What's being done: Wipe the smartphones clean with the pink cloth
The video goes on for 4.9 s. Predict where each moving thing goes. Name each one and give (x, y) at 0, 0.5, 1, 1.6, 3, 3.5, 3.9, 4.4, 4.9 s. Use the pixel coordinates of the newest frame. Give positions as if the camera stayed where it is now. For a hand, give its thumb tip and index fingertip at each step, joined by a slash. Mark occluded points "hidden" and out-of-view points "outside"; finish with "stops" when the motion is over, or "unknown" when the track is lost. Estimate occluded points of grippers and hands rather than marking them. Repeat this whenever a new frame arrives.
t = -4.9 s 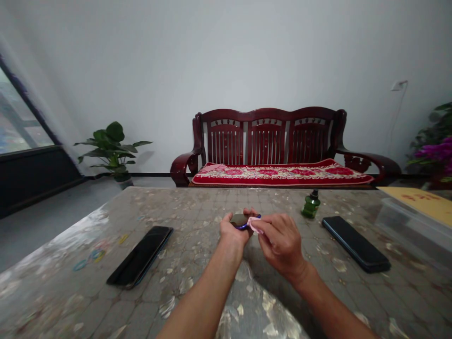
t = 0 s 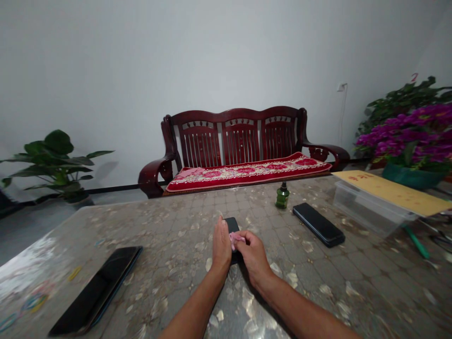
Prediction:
purple-backed smartphone: (233, 238) (234, 239) (230, 243) (227, 242) (223, 249) (222, 250) (222, 250) (222, 249) (224, 247)
small pink cloth: (236, 240) (237, 241) (244, 228) (230, 233) (229, 229) (224, 236) (224, 238) (222, 242) (223, 251)
left hand: (224, 223)/(223, 217) (225, 224)/(227, 218) (222, 234)/(217, 223) (227, 262)/(219, 234) (218, 267)/(217, 238) stops
right hand: (233, 240)/(232, 240) (234, 240)/(232, 241) (240, 228)/(239, 230) (236, 231)/(229, 234) (232, 226)/(229, 231) (228, 231)/(226, 236) (228, 234)/(225, 238) (228, 239)/(225, 243) (230, 245)/(225, 249)

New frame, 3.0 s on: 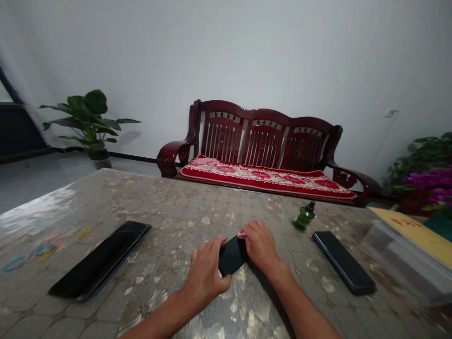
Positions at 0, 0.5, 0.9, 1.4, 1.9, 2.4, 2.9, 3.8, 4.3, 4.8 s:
purple-backed smartphone: (232, 254) (231, 255) (231, 256) (231, 254) (233, 252) (234, 252) (236, 249) (238, 240) (238, 241) (242, 243)
small pink cloth: (242, 234) (235, 241) (235, 242) (233, 247) (233, 257) (242, 253) (250, 249) (241, 234) (235, 231) (236, 229)
left hand: (224, 273)/(227, 241) (224, 272)/(227, 241) (224, 272)/(227, 241) (224, 272)/(225, 239) (224, 271)/(225, 240) (224, 272)/(226, 241) (222, 271)/(227, 239) (221, 250)/(228, 219) (223, 250)/(228, 219) (226, 252)/(230, 220)
right hand: (246, 232)/(241, 236) (241, 237)/(237, 241) (240, 240)/(236, 243) (239, 246)/(235, 248) (241, 253)/(235, 256) (250, 251)/(242, 254) (256, 248)/(247, 252) (246, 235)/(242, 236) (241, 231)/(235, 232) (239, 230)/(233, 231)

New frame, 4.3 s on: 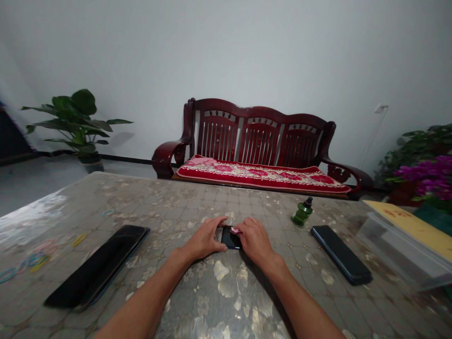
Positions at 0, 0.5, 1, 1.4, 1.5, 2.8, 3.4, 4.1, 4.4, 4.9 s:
purple-backed smartphone: (238, 239) (243, 241) (244, 241) (244, 241) (243, 241) (248, 239) stops
small pink cloth: (235, 230) (236, 228) (234, 233) (244, 238) (243, 238) (266, 242) (264, 236) (248, 240) (261, 229) (260, 228)
left hand: (224, 249)/(227, 218) (227, 251)/(230, 220) (227, 250)/(231, 220) (226, 249)/(233, 221) (226, 248)/(233, 221) (226, 247)/(232, 226) stops
right hand: (241, 230)/(235, 231) (239, 229)/(233, 230) (239, 236)/(233, 237) (246, 238)/(243, 241) (245, 239)/(242, 241) (269, 241)/(265, 242) (267, 238)/(264, 239) (250, 238)/(249, 241) (261, 228)/(262, 234) (259, 227)/(259, 233)

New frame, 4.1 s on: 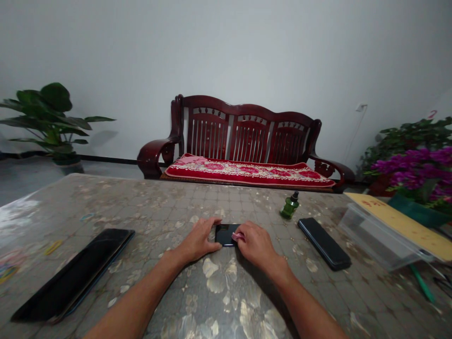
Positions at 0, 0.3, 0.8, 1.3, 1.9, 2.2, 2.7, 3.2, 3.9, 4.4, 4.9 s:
small pink cloth: (237, 236) (251, 225) (250, 224) (245, 224) (240, 231) (242, 233) (245, 233) (242, 234) (250, 226) (240, 224) (227, 232)
right hand: (240, 234)/(239, 237) (251, 224)/(251, 229) (248, 223)/(249, 229) (244, 224)/(244, 229) (242, 231)/(241, 234) (243, 232)/(242, 237) (247, 232)/(246, 237) (244, 232)/(242, 237) (253, 224)/(251, 229) (241, 224)/(239, 227) (230, 232)/(227, 234)

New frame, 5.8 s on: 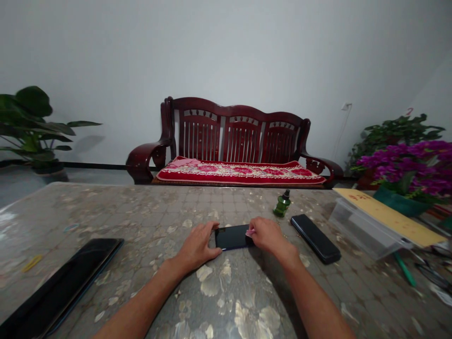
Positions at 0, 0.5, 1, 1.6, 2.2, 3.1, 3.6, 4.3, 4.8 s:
purple-backed smartphone: (236, 236) (236, 237) (236, 237) (235, 237) (235, 237) (235, 236) (241, 236) (240, 230) (235, 223)
small pink cloth: (250, 233) (253, 230) (245, 241) (234, 235) (243, 226) (233, 233) (254, 219) (257, 216) (265, 209)
left hand: (216, 249)/(219, 228) (217, 249)/(219, 229) (216, 249)/(219, 230) (217, 249)/(220, 229) (217, 250)/(220, 229) (217, 249)/(220, 231) (220, 251)/(229, 231) (221, 235)/(223, 236) (217, 231)/(215, 233)
right hand: (251, 230)/(251, 231) (254, 228)/(254, 230) (247, 239)/(246, 239) (237, 233)/(234, 237) (244, 224)/(243, 229) (239, 230)/(235, 234) (252, 220)/(251, 221) (253, 215)/(254, 218) (259, 206)/(260, 207)

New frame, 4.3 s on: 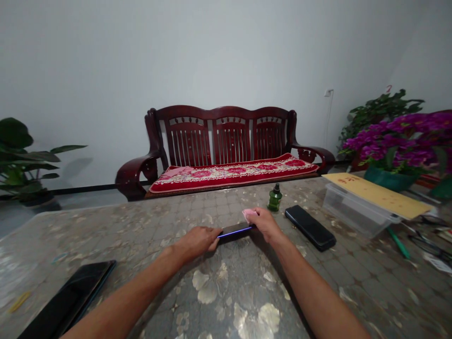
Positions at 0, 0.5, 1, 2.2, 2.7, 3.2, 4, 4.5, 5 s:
purple-backed smartphone: (234, 232) (229, 225) (223, 232) (223, 231) (223, 234) (227, 234) (225, 254) (223, 257) (220, 259)
small pink cloth: (249, 215) (256, 207) (226, 226) (249, 212) (244, 217) (244, 221) (241, 229) (236, 243) (230, 246)
left hand: (215, 240)/(219, 240) (211, 236)/(211, 239) (214, 239)/(213, 242) (214, 234)/(210, 240) (209, 237)/(214, 229) (215, 254)/(213, 234) (211, 274)/(212, 253) (208, 279)/(212, 252) (210, 280)/(210, 246)
right hand: (245, 215)/(247, 217) (249, 205)/(251, 205) (228, 226)/(224, 230) (246, 212)/(245, 212) (239, 217)/(239, 216) (241, 221)/(239, 221) (238, 235)/(239, 233) (241, 240)/(236, 245) (237, 241)/(232, 247)

